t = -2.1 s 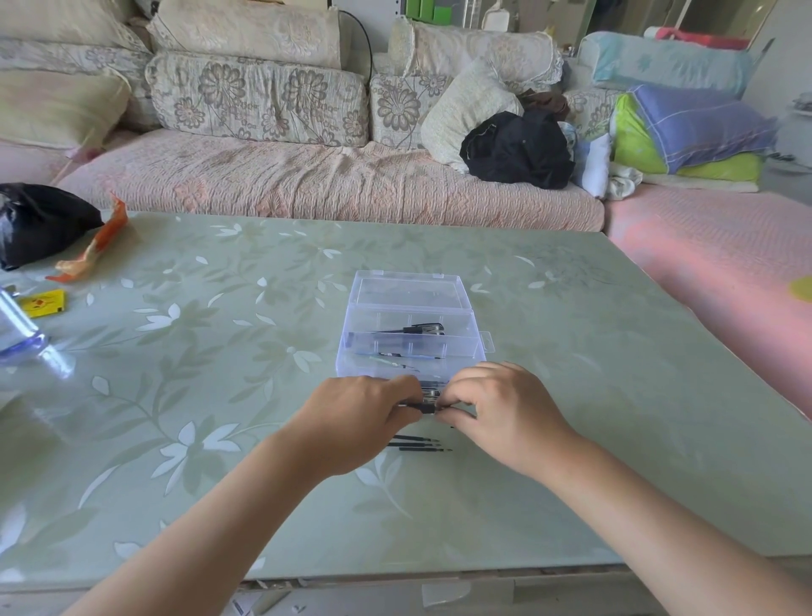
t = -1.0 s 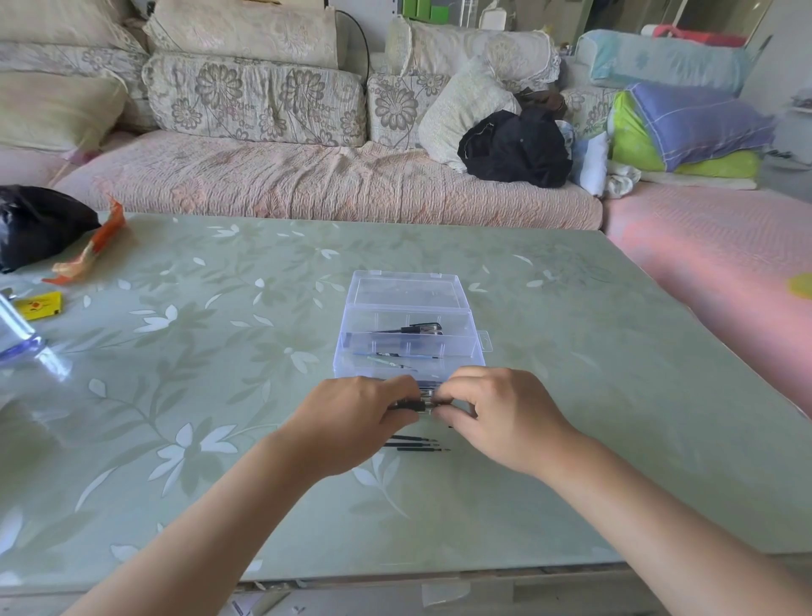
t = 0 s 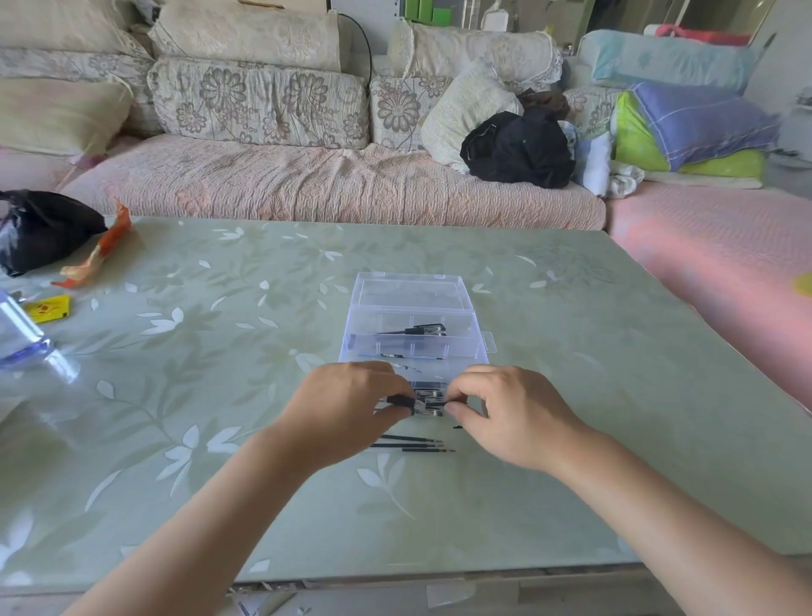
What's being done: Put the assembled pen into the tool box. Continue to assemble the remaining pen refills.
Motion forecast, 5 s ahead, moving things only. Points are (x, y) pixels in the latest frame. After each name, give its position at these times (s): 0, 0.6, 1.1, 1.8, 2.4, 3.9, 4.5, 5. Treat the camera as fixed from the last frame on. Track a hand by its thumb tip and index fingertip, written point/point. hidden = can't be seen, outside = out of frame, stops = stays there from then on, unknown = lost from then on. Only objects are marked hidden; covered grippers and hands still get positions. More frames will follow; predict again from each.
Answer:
clear pen with black grip: (398, 401) (382, 401) (388, 411) (365, 389) (342, 388) (363, 382) (384, 395) (395, 399)
black ink refill: (430, 401) (421, 415) (414, 425) stops
small silver pen tip: (448, 401) (479, 389) (466, 400) (470, 410) (470, 410) (470, 410) hidden hidden
left hand: (411, 402)/(416, 395) (389, 398)/(396, 395) (384, 415)/(390, 408) (366, 394)/(374, 384) (352, 385)/(354, 386) (373, 383)/(392, 387) (392, 398)/(417, 394) (403, 405)/(431, 395)
right hand: (449, 401)/(451, 405) (480, 387)/(474, 393) (462, 396)/(464, 399) (423, 362)/(415, 356) (419, 373)/(416, 366) (460, 385)/(450, 389) (440, 399)/(433, 390) (446, 409)/(438, 390)

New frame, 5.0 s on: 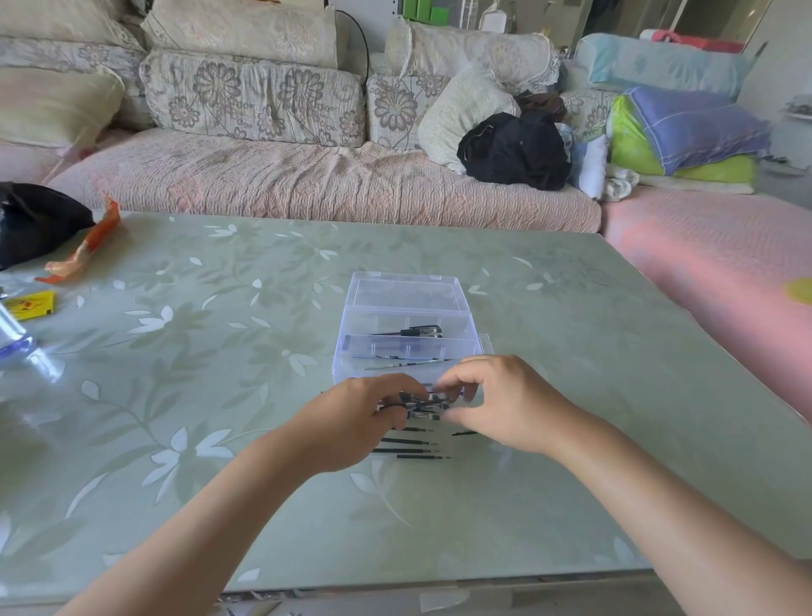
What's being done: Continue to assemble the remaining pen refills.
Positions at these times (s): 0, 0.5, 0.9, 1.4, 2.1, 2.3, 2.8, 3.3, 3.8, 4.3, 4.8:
clear pen with black grip: (391, 403) (397, 400) (393, 398) (390, 398) (394, 403) (392, 406) (392, 403) (393, 411) (394, 409) (408, 399) (416, 405)
small silver pen tip: hidden (466, 407) (455, 399) (432, 398) (419, 404) (419, 406) (421, 403) (420, 412) (422, 413) (437, 401) (443, 410)
left hand: (399, 409)/(427, 398) (408, 406)/(437, 396) (407, 405)/(429, 400) (405, 403)/(421, 400) (410, 407)/(414, 416) (404, 412)/(410, 422) (403, 408)/(413, 414) (400, 416)/(407, 422) (403, 417)/(410, 414) (415, 401)/(419, 403) (419, 404)/(421, 408)
right hand: (443, 413)/(434, 393) (469, 403)/(463, 408) (460, 394)/(458, 397) (437, 401)/(437, 397) (424, 408)/(422, 403) (424, 411)/(424, 406) (419, 407)/(431, 406) (420, 410)/(428, 417) (419, 416)/(425, 413) (442, 405)/(438, 391) (473, 423)/(469, 414)

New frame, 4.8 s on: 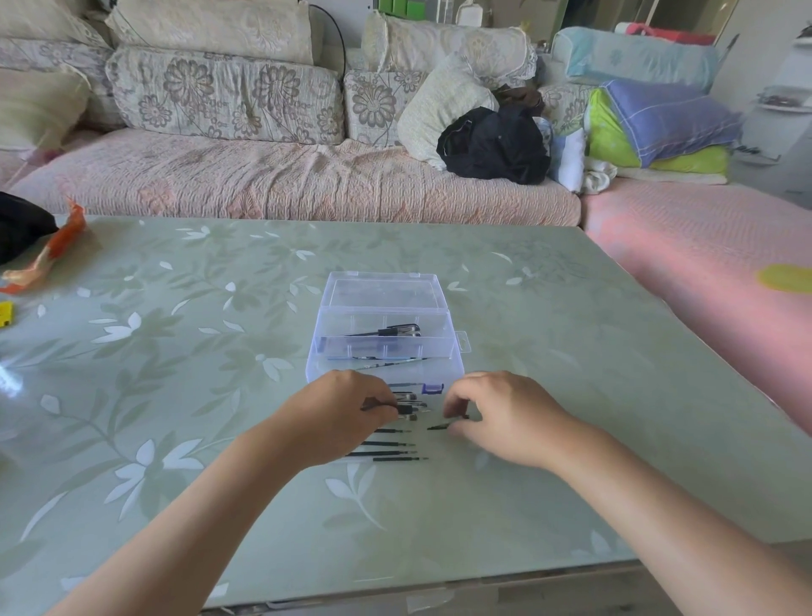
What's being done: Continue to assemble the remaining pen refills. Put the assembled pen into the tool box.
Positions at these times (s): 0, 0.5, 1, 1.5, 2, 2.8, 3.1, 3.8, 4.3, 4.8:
clear pen with black grip: (391, 406) (380, 407) (385, 410) (390, 410) (388, 336) (360, 329) stops
clear pen with black grip: hidden hidden hidden hidden (365, 416) (365, 416) (365, 416) (372, 417) (375, 412) (378, 405)
pen cap with black clip: (444, 425) (427, 412) (424, 410) (428, 411) (419, 341) (390, 331) (392, 331) (402, 331) stops
left hand: (394, 405)/(397, 410) (384, 406)/(387, 408) (388, 410)/(392, 419) (381, 410)/(398, 413) (345, 347)/(354, 319) (356, 376)/(363, 353) (349, 379)/(358, 348) (350, 413)/(367, 405) (366, 407)/(378, 394) (372, 398)/(381, 395)
right hand: (450, 422)/(446, 414) (432, 414)/(432, 406) (420, 417)/(418, 408) (412, 413)/(415, 421) (422, 345)/(421, 341) (399, 322)/(395, 331) (402, 331)/(393, 320) (401, 411)/(389, 411) (404, 407)/(403, 411) (385, 405)/(379, 406)

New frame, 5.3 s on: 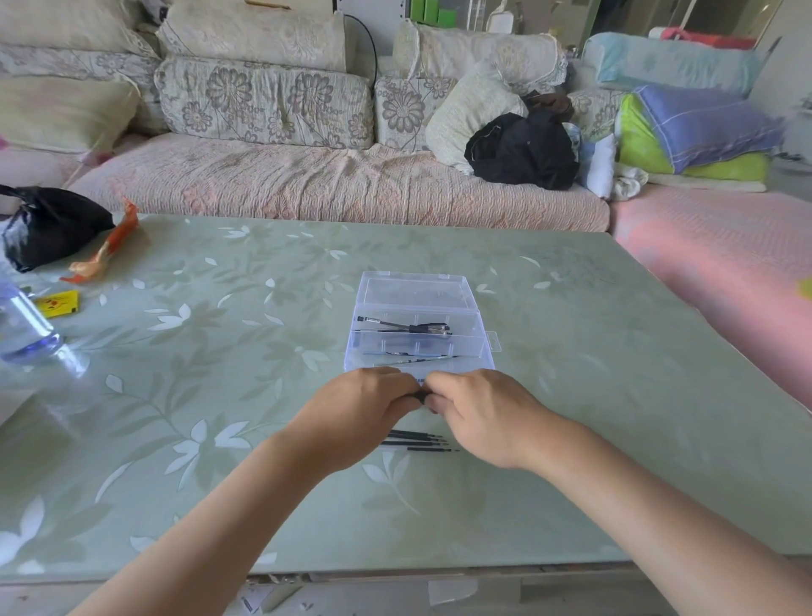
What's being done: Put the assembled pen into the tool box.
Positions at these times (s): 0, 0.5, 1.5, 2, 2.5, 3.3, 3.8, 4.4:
clear pen with black grip: (420, 395) (431, 399) (403, 396) (411, 404) (418, 403) (416, 399) (420, 407) (416, 409)
pen cap with black clip: hidden hidden (469, 413) hidden hidden (473, 431) stops
left hand: (416, 394)/(425, 401) (430, 397)/(434, 403) (400, 393)/(394, 400) (407, 403)/(399, 409) (412, 405)/(415, 397) (419, 401)/(416, 392) (417, 400)/(412, 405) (423, 410)/(414, 404)
right hand: (431, 393)/(437, 404) (444, 398)/(448, 412) (475, 412)/(452, 409) (458, 415)/(443, 387) (437, 398)/(436, 401) (436, 395)/(438, 398) (433, 407)/(437, 404) (433, 410)/(436, 405)

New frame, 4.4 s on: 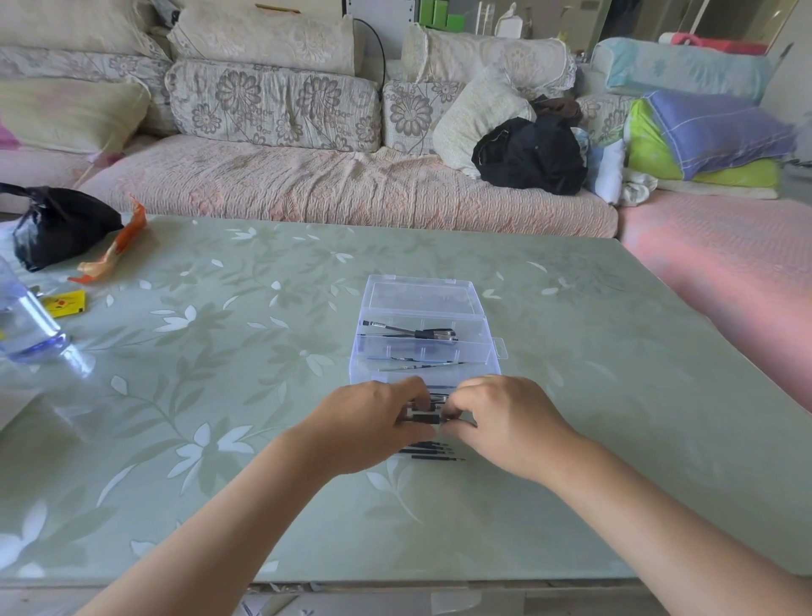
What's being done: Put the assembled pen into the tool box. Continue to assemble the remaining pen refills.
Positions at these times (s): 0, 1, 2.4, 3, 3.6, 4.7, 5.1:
clear pen with black grip: (421, 417) (339, 370) (402, 418) (360, 381) (339, 381) (375, 387) (378, 389)
black ink refill: hidden (448, 387) (412, 430) stops
thin pen refill: hidden (417, 367) (417, 367) (417, 367) hidden (432, 383) (434, 388)
small silver pen tip: (445, 418) (487, 390) (487, 418) (488, 426) stops
left hand: (429, 417)/(419, 412) (346, 376)/(339, 369) (402, 414)/(412, 408) (366, 387)/(366, 386) (342, 383)/(343, 387) (384, 386)/(407, 392) (387, 387)/(410, 396)
right hand: (439, 418)/(442, 412) (488, 383)/(491, 397) (483, 417)/(480, 416) (450, 352)/(437, 350) (434, 365)/(426, 369) (469, 380)/(461, 387) (471, 386)/(464, 392)

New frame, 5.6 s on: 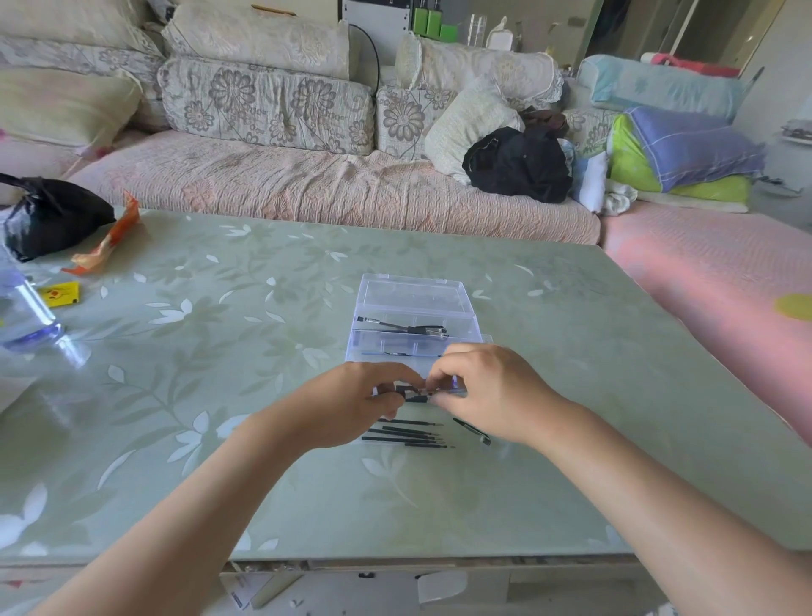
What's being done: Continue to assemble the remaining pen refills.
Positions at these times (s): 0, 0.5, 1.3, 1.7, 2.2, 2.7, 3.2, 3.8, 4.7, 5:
clear pen with black grip: (391, 389) (389, 387) (385, 398) (375, 401) (354, 406) (361, 409) (366, 410) (373, 405) (378, 410) (379, 408)
small silver pen tip: hidden hidden (474, 416) (440, 393) (410, 397) (400, 403) (392, 408) (403, 405) stops
left hand: (399, 391)/(425, 388) (398, 390)/(431, 373) (390, 407)/(422, 398) (382, 410)/(408, 406) (364, 414)/(390, 408) (370, 418)/(399, 412) (373, 422)/(384, 427) (385, 415)/(392, 419) (392, 420)/(398, 418) (390, 419)/(396, 421)
right hand: (432, 394)/(429, 388) (436, 392)/(437, 366) (485, 420)/(473, 422) (447, 396)/(443, 393) (419, 402)/(417, 400) (407, 409)/(403, 407) (402, 418)/(399, 411) (406, 406)/(417, 415) (405, 399)/(422, 425) (410, 406)/(415, 416)

